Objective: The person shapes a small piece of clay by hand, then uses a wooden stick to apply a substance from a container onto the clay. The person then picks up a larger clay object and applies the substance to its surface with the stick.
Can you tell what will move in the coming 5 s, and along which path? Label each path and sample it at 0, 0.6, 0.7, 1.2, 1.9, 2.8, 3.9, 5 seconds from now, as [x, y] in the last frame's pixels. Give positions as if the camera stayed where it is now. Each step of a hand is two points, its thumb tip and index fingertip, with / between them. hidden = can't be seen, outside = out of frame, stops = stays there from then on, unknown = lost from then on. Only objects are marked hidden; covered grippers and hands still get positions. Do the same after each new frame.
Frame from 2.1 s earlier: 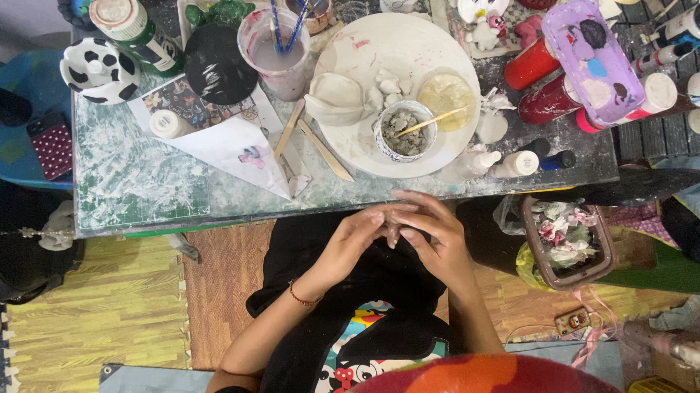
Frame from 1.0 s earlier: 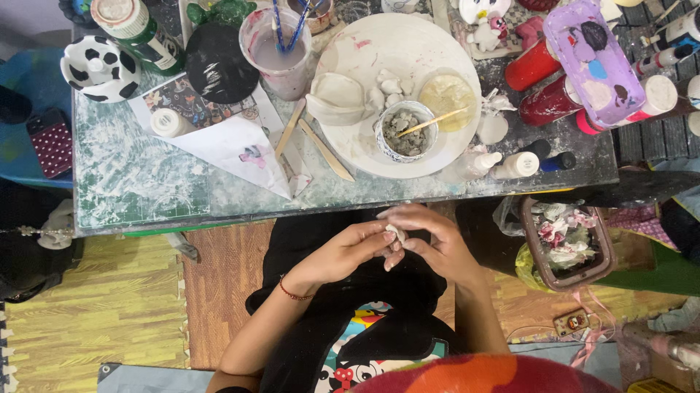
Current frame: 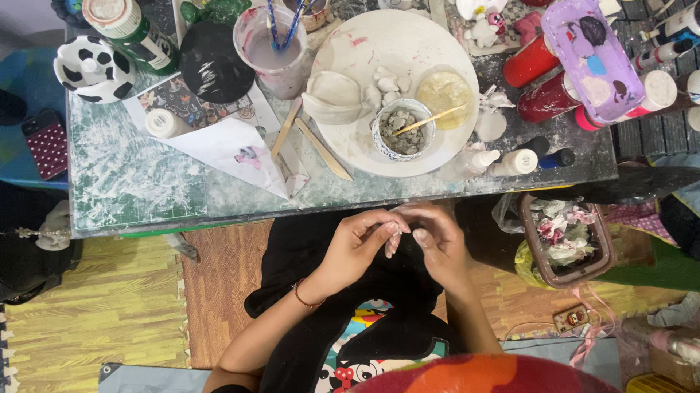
small piece of pale clay: [394, 226] [382, 217] [384, 215] [387, 214] [392, 213] [387, 218] [387, 216] [403, 230]
left hand: [394, 227]/[405, 231] [377, 209]/[396, 222] [380, 209]/[395, 222] [394, 222]/[403, 224] [380, 207]/[403, 213] [380, 213]/[403, 221] [380, 216]/[410, 201] [386, 223]/[421, 236]
right hand: [415, 229]/[405, 208] [411, 221]/[395, 208] [404, 230]/[404, 200] [429, 218]/[422, 207] [391, 229]/[400, 200] [403, 242]/[415, 207] [403, 240]/[392, 206] [397, 247]/[397, 219]

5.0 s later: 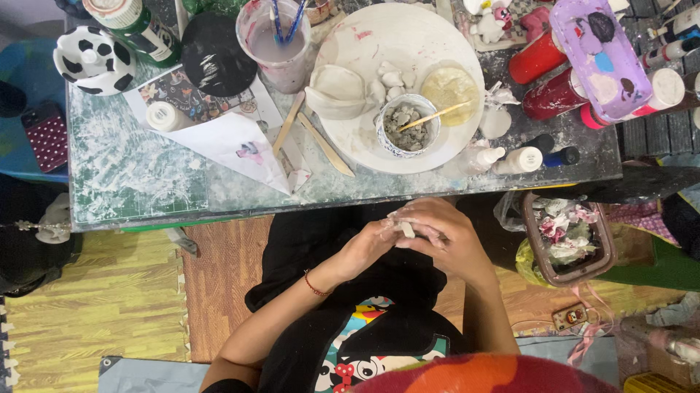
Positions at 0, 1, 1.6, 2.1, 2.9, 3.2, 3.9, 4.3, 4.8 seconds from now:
small piece of pale clay: [406, 228] [401, 220] [402, 224] [402, 231] [378, 218] [375, 231] [386, 226] [346, 191] [359, 197]
left hand: [389, 221]/[424, 234] [399, 221]/[413, 238] [392, 218]/[424, 226] [391, 224]/[420, 232] [377, 218]/[382, 230] [370, 229]/[377, 244] [378, 225]/[387, 239] [348, 198]/[351, 190] [363, 205]/[360, 192]
right hand: [400, 245]/[400, 216] [396, 262]/[405, 207] [402, 245]/[401, 211] [400, 244]/[403, 219] [382, 255]/[389, 213] [382, 242]/[384, 218] [385, 229]/[392, 221] [418, 210]/[404, 207] [395, 204]/[391, 204]

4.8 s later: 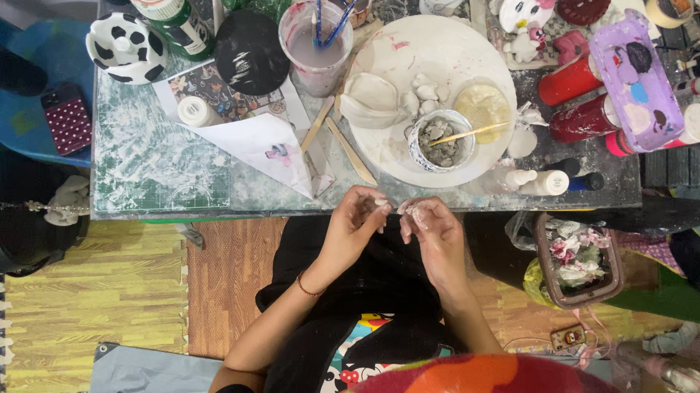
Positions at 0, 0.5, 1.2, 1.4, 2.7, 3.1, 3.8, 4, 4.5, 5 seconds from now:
small piece of pale clay: [382, 203] [400, 223] [420, 220] [420, 211] [414, 162] hidden hidden hidden hidden [423, 145]
yellow-tipped wooden stick: [467, 133] [467, 133] [467, 133] [467, 133] [467, 133] [467, 133] [478, 127] [490, 133] [497, 196] [466, 214]
clear spray bottle: [510, 180] [510, 180] [510, 180] [510, 180] [501, 225] [490, 227] [519, 154] [525, 151] stops
left hand: [386, 212]/[383, 198] [399, 230]/[404, 209] [408, 231]/[417, 216] [389, 197]/[396, 180] [408, 163]/[406, 157] [407, 162]/[413, 143] [474, 135]/[480, 123] [487, 144]/[492, 130] [481, 191]/[479, 139] [477, 219]/[483, 205]
right hand: [419, 212]/[414, 213] [408, 227]/[409, 219] [421, 233]/[420, 219] [475, 212]/[507, 193] [512, 232]/[541, 186] [492, 230]/[529, 182] [496, 152]/[560, 129] [509, 167]/[561, 142] [527, 214]/[535, 209] [484, 232]/[486, 227]

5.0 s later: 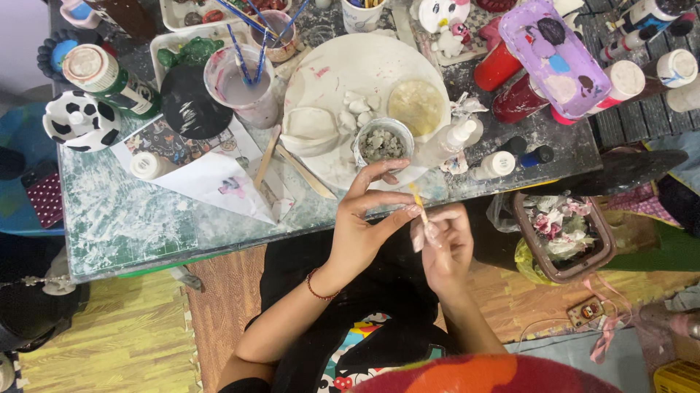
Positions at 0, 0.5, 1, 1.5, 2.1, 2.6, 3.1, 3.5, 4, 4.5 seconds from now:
small piece of pale clay: [348, 155] [348, 155] [348, 155] [347, 161] [346, 167] [361, 209] [353, 211] [377, 221] [387, 228] [385, 236]
yellow-tipped wooden stick: [422, 211] [413, 218] [411, 229] [430, 213] [415, 223] [421, 221] [404, 203] [408, 215] [419, 219] [419, 250]
left hand: [414, 214]/[415, 200] [410, 217]/[415, 207] [401, 218]/[408, 207] [376, 213]/[379, 194] [350, 183]/[341, 164] [359, 222]/[354, 199] [351, 218]/[349, 203] [374, 226]/[373, 213] [375, 231]/[384, 217] [376, 238]/[382, 211]
right hand: [431, 225]/[433, 220] [425, 230]/[420, 222] [422, 245]/[423, 234] [435, 226]/[434, 221] [421, 236]/[422, 227] [408, 233]/[406, 223] [380, 215]/[372, 202] [386, 227]/[380, 214] [395, 228]/[392, 218] [384, 245]/[388, 226]

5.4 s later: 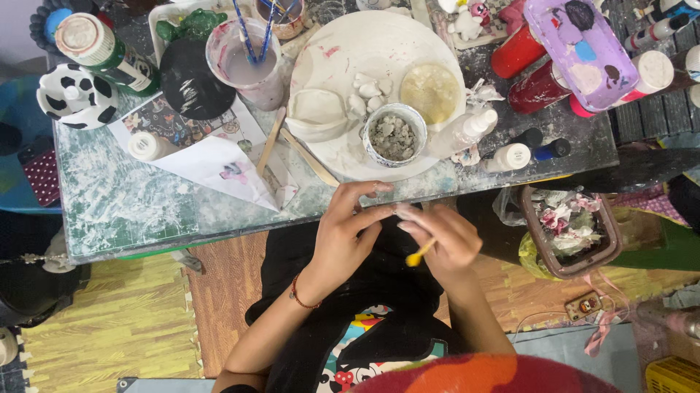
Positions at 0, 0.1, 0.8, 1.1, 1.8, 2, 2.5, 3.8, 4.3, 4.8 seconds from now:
small piece of pale clay: [402, 211] [397, 212] [417, 211] [406, 227] [413, 229] [412, 227] [410, 235] [405, 227] [403, 226] [399, 224]
yellow-tipped wooden stick: [423, 250] [413, 250] [457, 207] [435, 207] [458, 219] [456, 225] [442, 217] [440, 246] [413, 245] [420, 256]
left hand: [376, 223]/[396, 206] [371, 223]/[392, 205] [404, 235]/[402, 200] [403, 237]/[404, 215] [410, 246]/[415, 219] [415, 246]/[416, 216] [400, 239]/[403, 226] [395, 245]/[406, 221] [397, 232]/[406, 223] [396, 228]/[407, 225]
right hand: [401, 225]/[409, 207] [394, 221]/[400, 204] [434, 219]/[417, 209] [418, 228]/[405, 226] [419, 229]/[418, 232] [421, 226]/[414, 225] [419, 233]/[396, 226] [405, 229]/[416, 212] [406, 230]/[406, 207] [401, 237]/[406, 215]

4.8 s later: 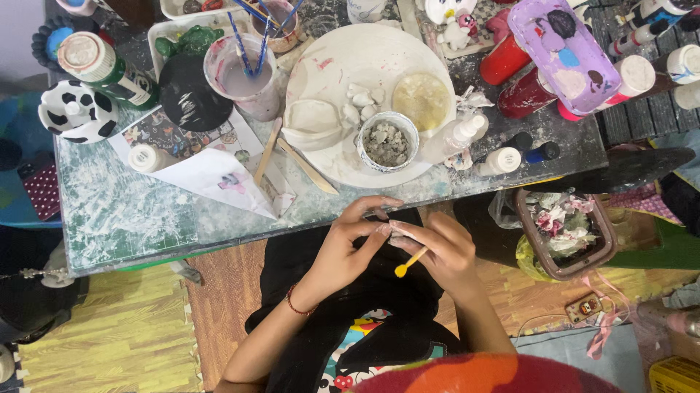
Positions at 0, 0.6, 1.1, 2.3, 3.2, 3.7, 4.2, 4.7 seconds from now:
small piece of pale clay: [392, 229] [396, 233] [398, 232] [403, 251] [396, 267] [393, 266] [337, 214] [353, 221]
yellow-tipped wooden stick: [413, 260] [402, 255] [412, 259] [443, 243] [424, 244] [415, 224] [404, 205] [390, 207]
left hand: [389, 233]/[399, 230] [377, 238]/[398, 231] [375, 241]/[395, 232] [407, 259]/[410, 233] [392, 276]/[402, 253] [390, 275]/[394, 259] [340, 218]/[339, 208] [359, 230]/[351, 216]
right hand: [395, 242]/[398, 220] [396, 239]/[395, 222] [398, 243]/[402, 230] [418, 248]/[410, 235] [402, 261]/[385, 258] [403, 275]/[390, 252] [408, 215]/[413, 205] [382, 210]/[388, 197]

